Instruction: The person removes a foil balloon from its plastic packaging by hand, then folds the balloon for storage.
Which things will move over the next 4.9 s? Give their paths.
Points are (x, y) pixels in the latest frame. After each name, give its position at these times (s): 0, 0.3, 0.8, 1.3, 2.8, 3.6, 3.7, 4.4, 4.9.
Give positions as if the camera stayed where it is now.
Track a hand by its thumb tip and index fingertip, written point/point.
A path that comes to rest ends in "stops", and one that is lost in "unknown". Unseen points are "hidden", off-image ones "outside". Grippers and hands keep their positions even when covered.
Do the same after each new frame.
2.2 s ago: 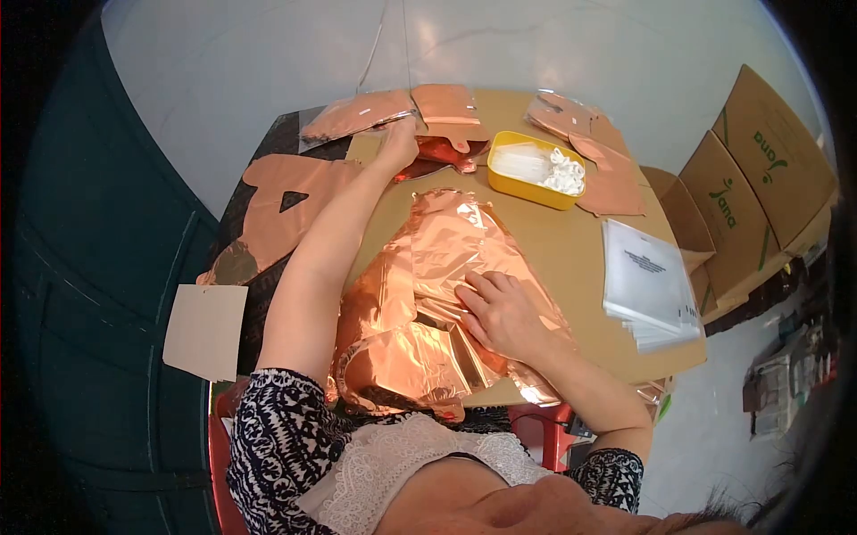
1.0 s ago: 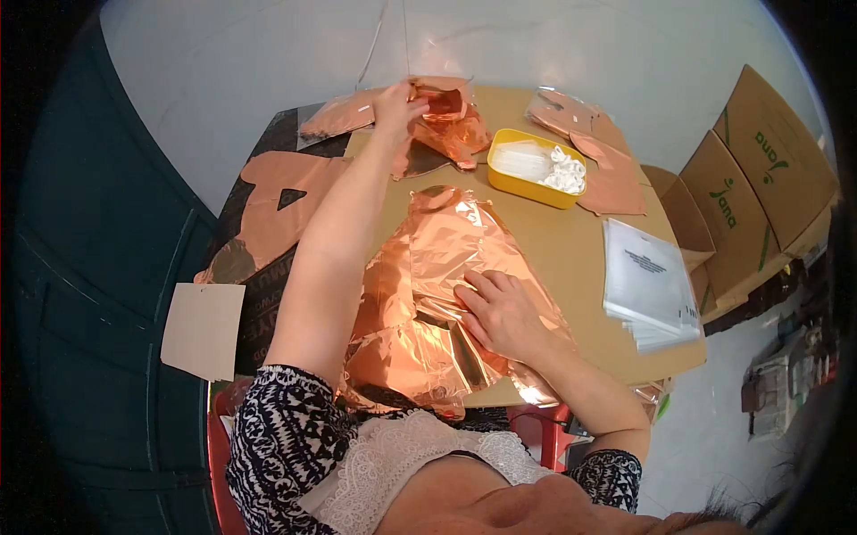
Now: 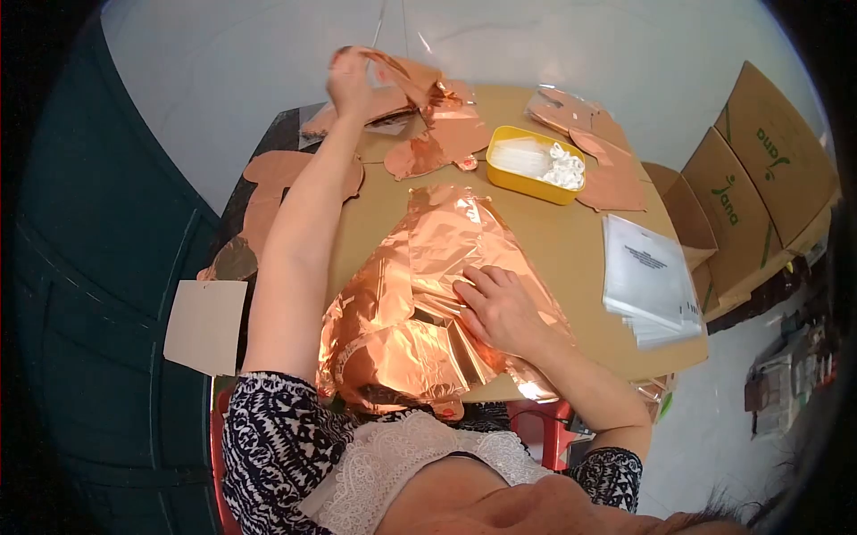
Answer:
rose-gold foil letter balloon: (412, 80) (404, 74) (399, 91) (401, 74) (434, 321) (440, 325) (441, 325) (441, 330) (446, 321)
left hand: (363, 58)/(373, 52) (347, 52)/(352, 55) (347, 72)/(345, 74) (327, 29)/(331, 34) (344, 410)/(345, 396) (371, 406)/(380, 392) (375, 409)/(381, 393) (405, 432)/(401, 384) (420, 405)/(431, 373)
right hand: (468, 310)/(464, 285) (468, 310)/(463, 285) (468, 309)/(462, 285) (466, 308)/(463, 283) (472, 213)/(475, 225) (530, 343)/(529, 311) stops

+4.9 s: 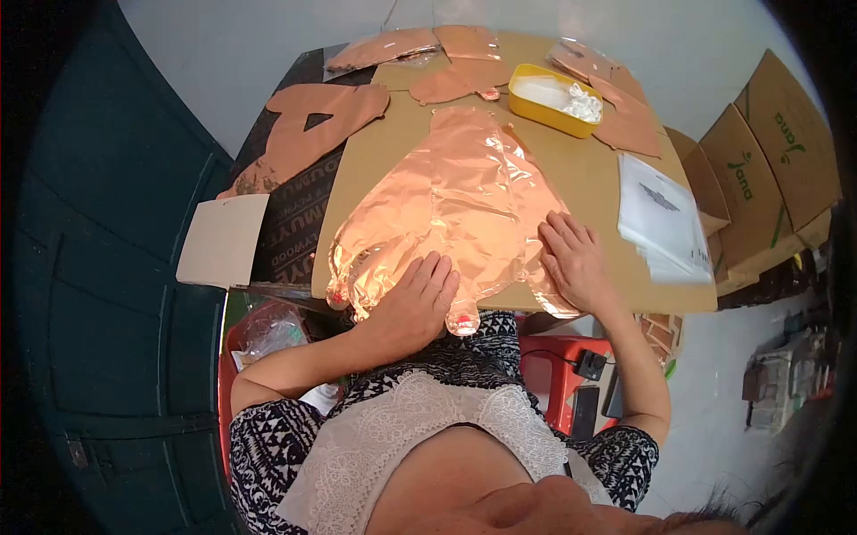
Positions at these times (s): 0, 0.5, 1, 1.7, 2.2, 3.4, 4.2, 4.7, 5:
rose-gold foil letter balloon: (467, 225) (462, 224) (449, 220) (449, 214) (443, 212) (440, 194) stops
left hand: (438, 310)/(451, 275) (424, 310)/(437, 278) (412, 309)/(423, 277) (407, 305)/(421, 274) (406, 301)/(415, 275) (402, 300)/(411, 271) (441, 198)/(452, 176) (463, 147)/(463, 119) (477, 158)/(476, 140)
right hand: (547, 255)/(549, 227) (543, 252)/(544, 225) (535, 245)/(536, 216) (544, 255)/(546, 221) (546, 255)/(546, 220) (500, 238)/(499, 194) (445, 255)/(446, 203) unknown

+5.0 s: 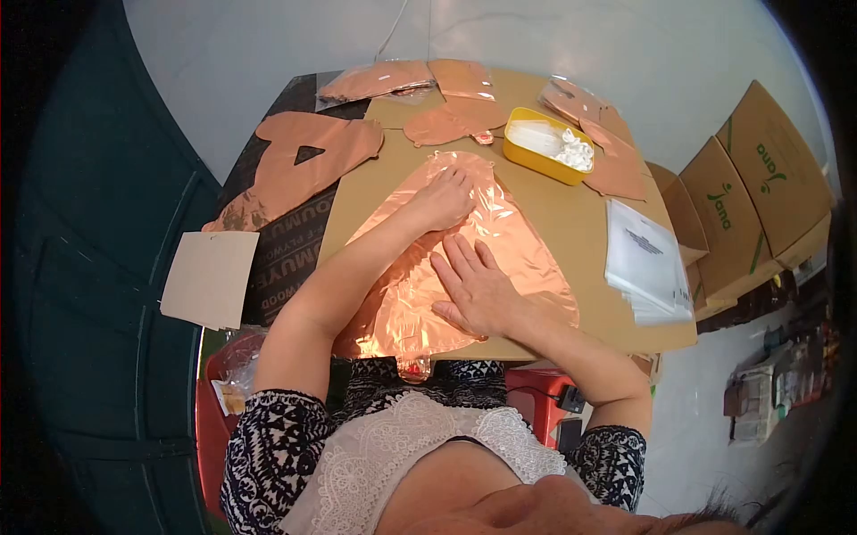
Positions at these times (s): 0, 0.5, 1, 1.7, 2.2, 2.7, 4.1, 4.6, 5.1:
rose-gold foil letter balloon: (616, 165) (616, 165) (616, 165) (616, 165) (616, 165) (616, 165) (617, 163) (611, 159) (609, 146)
left hand: (471, 205)/(469, 186) (478, 215)/(468, 178) (483, 228)/(469, 175) stops
right hand: (436, 306)/(439, 255) (442, 301)/(442, 256) (602, 186)/(603, 180) (586, 181)/(589, 172) (548, 180)/(563, 176) (547, 181)/(566, 183) (591, 181)/(592, 182) (599, 168)/(602, 175) (620, 138)/(622, 139)

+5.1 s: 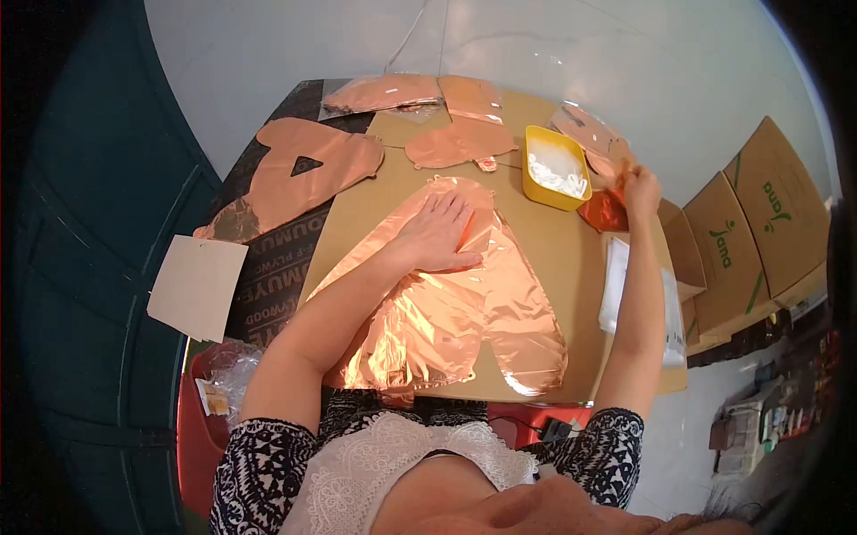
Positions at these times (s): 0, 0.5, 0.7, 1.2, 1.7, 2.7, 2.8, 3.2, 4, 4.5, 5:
rose-gold foil letter balloon: (616, 181) (622, 172) (624, 152) (606, 106) (561, 110) (514, 154) (506, 159) (484, 195) (384, 60) (318, 152) (315, 154)
rose-gold foil letter balloon: hidden hidden hidden hidden hidden hidden hidden (582, 150) (653, 186) (638, 158) (568, 144)
right hand: (628, 175)/(629, 175) (654, 147)/(653, 153) (657, 139)/(655, 141) (656, 99)/(653, 98) (607, 109)/(603, 107) (583, 276)/(583, 268) (623, 225)/(616, 219) (629, 150)/(610, 154) (725, 188)/(734, 183) (697, 153)/(695, 139) (615, 145)/(607, 141)

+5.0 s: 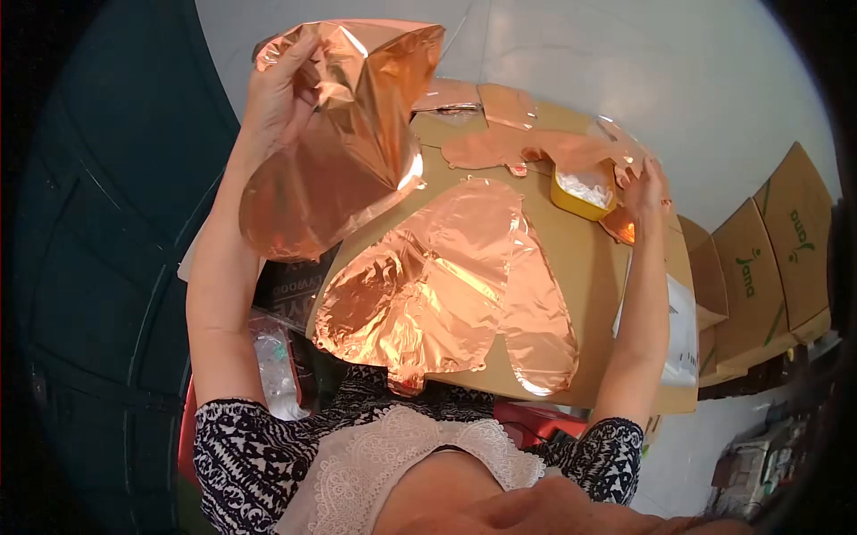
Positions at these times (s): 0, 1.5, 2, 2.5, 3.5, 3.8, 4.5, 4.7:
rose-gold foil letter balloon: (351, 134) (603, 227) (478, 281) (459, 295) (459, 290) (452, 287) (431, 280) (431, 280)
rose-gold foil letter balloon: (600, 152) hidden (590, 173) stops
left hand: (305, 36)/(312, 32) (418, 351)/(441, 285) (363, 333)/(359, 340) (368, 313)/(361, 320) (377, 306)/(374, 313) (380, 308)/(375, 315) (307, 313)/(302, 327) (313, 307)/(311, 305)
right hand: (646, 157)/(639, 153) (756, 137)/(743, 119) (558, 164)/(556, 174) (571, 203)/(568, 196) (539, 295)/(535, 285) (461, 326)/(474, 284) (435, 349)/(453, 292) (434, 352)/(451, 291)

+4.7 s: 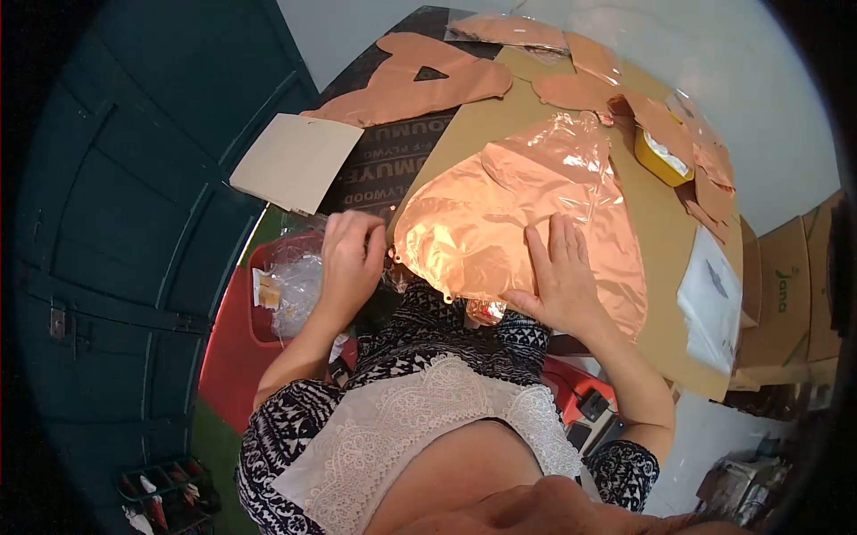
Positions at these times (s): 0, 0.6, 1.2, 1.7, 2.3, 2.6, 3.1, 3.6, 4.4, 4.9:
rose-gold foil letter balloon: (516, 214) (524, 214) (528, 210) (534, 210) (531, 210) (541, 207) stops
left hand: (379, 229)/(377, 227) (436, 210)/(416, 198) (437, 227)/(425, 221) (432, 241)/(429, 248) (452, 259)/(452, 248) (483, 270)/(484, 238) (462, 260)/(488, 218) (478, 300)/(510, 253) (482, 313)/(517, 266) (466, 221)/(460, 200)

